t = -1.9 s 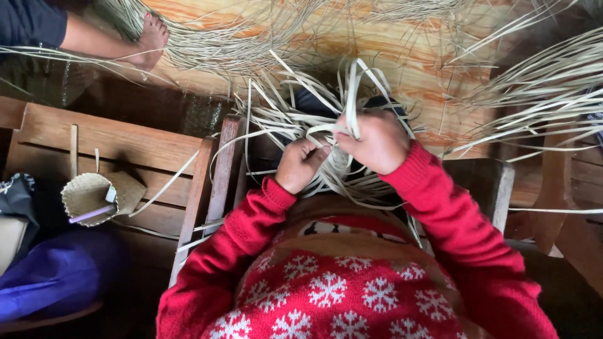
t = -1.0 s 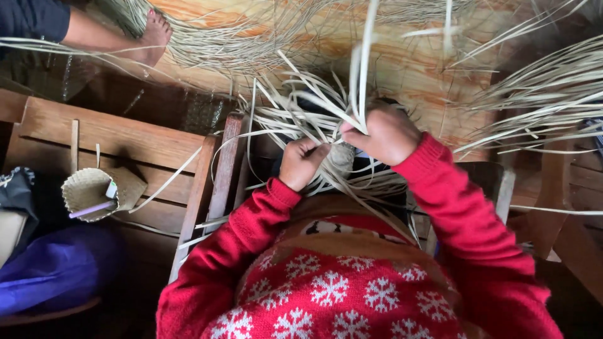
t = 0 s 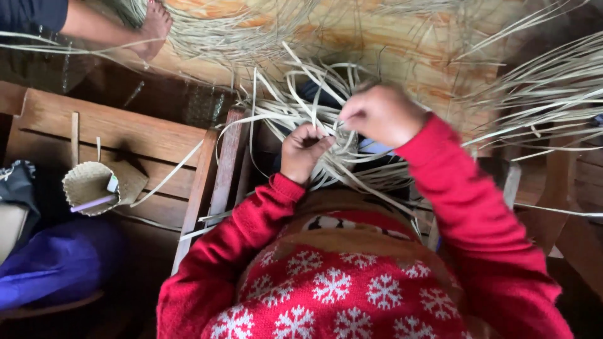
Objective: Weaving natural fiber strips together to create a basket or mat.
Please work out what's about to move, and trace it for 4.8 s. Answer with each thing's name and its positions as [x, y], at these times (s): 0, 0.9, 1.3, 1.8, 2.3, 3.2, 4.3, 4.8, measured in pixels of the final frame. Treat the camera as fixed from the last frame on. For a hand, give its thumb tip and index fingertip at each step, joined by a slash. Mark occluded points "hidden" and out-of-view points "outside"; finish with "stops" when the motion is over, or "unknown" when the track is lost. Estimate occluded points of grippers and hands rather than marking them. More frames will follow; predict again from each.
left hand: [335, 139]/[325, 138] [331, 131]/[331, 136] [289, 115]/[297, 127] [118, 64]/[130, 44] [298, 140]/[291, 133] [312, 123]/[316, 121] [307, 164]/[296, 164] [287, 106]/[320, 124]
right hand: [350, 117]/[347, 115] [275, 126]/[275, 127] [263, 179]/[230, 152] [367, 168]/[373, 171] [346, 126]/[337, 123] [338, 135]/[334, 134] [339, 191]/[363, 185] [356, 185]/[366, 177]

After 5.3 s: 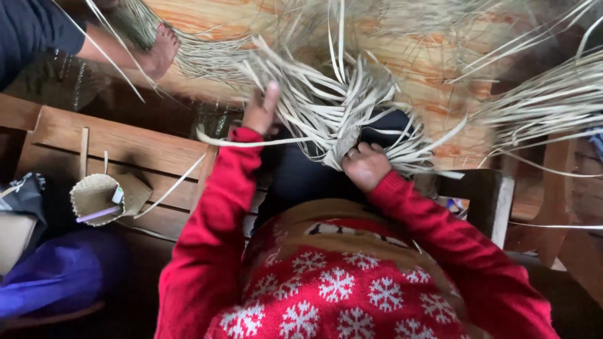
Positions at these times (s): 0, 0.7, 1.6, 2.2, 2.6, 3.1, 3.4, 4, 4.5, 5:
partly woven fiber basket with loose strips: [344, 143] [333, 153] [327, 155] [327, 156] [329, 155] [326, 152] [328, 152] [338, 149] [327, 148] [320, 145]
left hand: [282, 90]/[270, 93] [319, 172]/[315, 163] [321, 156]/[316, 160] [322, 155]/[317, 157] [323, 156]/[316, 158] [323, 156]/[319, 158] [321, 159]/[319, 158] [327, 176]/[319, 168] [320, 149]/[306, 148] [309, 152]/[297, 150]
right hand: [345, 159]/[349, 163] [339, 163]/[346, 167] [332, 188]/[331, 174] [328, 149]/[329, 149] [332, 149]/[332, 151] [321, 144]/[331, 149] [315, 150]/[320, 147] [271, 185]/[256, 183] [332, 159]/[335, 159] [317, 159]/[319, 152]

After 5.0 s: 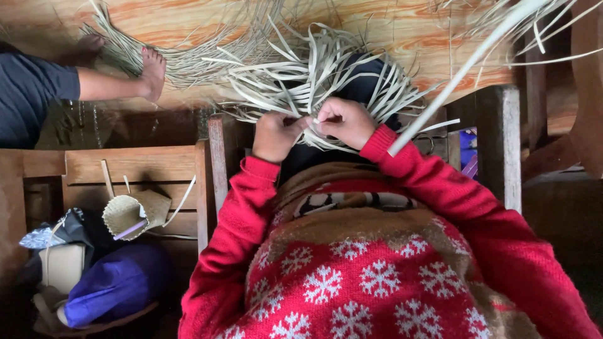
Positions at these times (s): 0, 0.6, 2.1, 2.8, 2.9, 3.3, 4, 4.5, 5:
left hand: [308, 125]/[296, 126] [315, 118]/[302, 126] [317, 122]/[310, 128] [310, 125]/[306, 123] [310, 124]/[310, 125] [311, 127]/[306, 126] [309, 127]/[307, 124] [308, 125]/[302, 122] [310, 125]/[303, 127]
right hand: [319, 131]/[319, 123] [321, 119]/[320, 121] [310, 110]/[307, 112] [326, 107]/[318, 109] [325, 108]/[315, 108] [326, 108]/[316, 103] [318, 104]/[328, 108] [319, 109]/[321, 114] [317, 94]/[313, 95]

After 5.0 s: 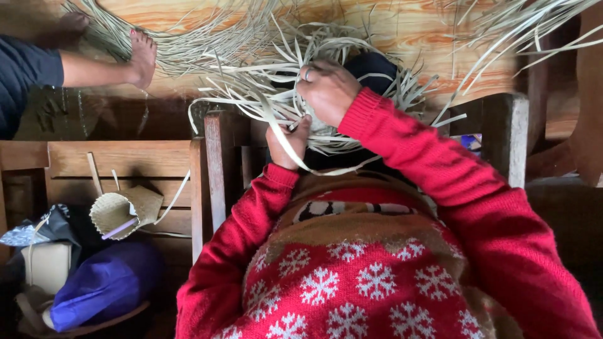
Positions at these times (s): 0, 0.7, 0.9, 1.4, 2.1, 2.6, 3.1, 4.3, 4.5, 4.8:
left hand: [307, 120]/[300, 122] [312, 121]/[302, 123] [312, 123]/[301, 120] [293, 124]/[289, 122] [295, 125]/[287, 116] [302, 133]/[305, 137] [306, 138]/[310, 143] [299, 138]/[303, 138] [300, 136]/[304, 136] [299, 124]/[302, 132]
right hand: [315, 88]/[311, 89] [318, 112]/[321, 109] [318, 113]/[322, 108] [312, 109]/[306, 105] [320, 110]/[307, 108] [318, 110]/[316, 115] [319, 111]/[316, 118] [313, 117]/[317, 119] [307, 118]/[312, 117] [307, 117]/[311, 115]

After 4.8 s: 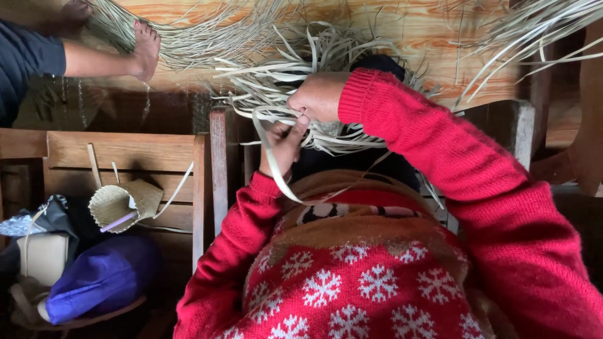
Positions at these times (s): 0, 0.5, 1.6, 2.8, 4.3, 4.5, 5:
partly woven fiber basket with loose strips: [322, 122] [323, 122] [322, 122] [325, 121] [328, 111] stops
left hand: [302, 122]/[304, 130] [301, 125]/[306, 128] [305, 125]/[304, 141] [311, 128]/[316, 133] [313, 131]/[315, 125] [303, 130]/[311, 123] [316, 121]/[319, 123]
right hand: [310, 115]/[313, 113] [305, 108]/[313, 110] [318, 114]/[317, 112] [316, 101]/[304, 89] [327, 138]/[342, 137] [328, 139]/[337, 136] [326, 136]/[339, 129]

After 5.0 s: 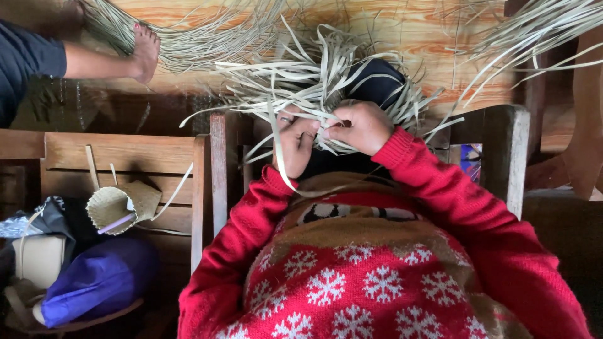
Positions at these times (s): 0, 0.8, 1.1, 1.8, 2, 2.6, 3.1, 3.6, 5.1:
partly woven fiber basket with loose strips: [328, 111] [323, 119] [324, 113] [327, 122] [327, 123] [324, 125] [323, 122] [323, 123] [330, 125]
left hand: [316, 123]/[319, 126] [312, 124]/[313, 122] [311, 126]/[311, 121] [312, 126]/[316, 128] [317, 129]/[316, 126] [310, 127]/[306, 122] [312, 125]/[314, 127] [311, 126]/[313, 131] [318, 130]/[320, 133]
right hand: [326, 138]/[339, 132] [314, 107]/[321, 104] [321, 126]/[337, 129] [327, 123]/[331, 128] [318, 116]/[323, 123] [315, 104]/[313, 97] [312, 107]/[313, 103] [309, 105]/[308, 101] [308, 119]/[313, 113]

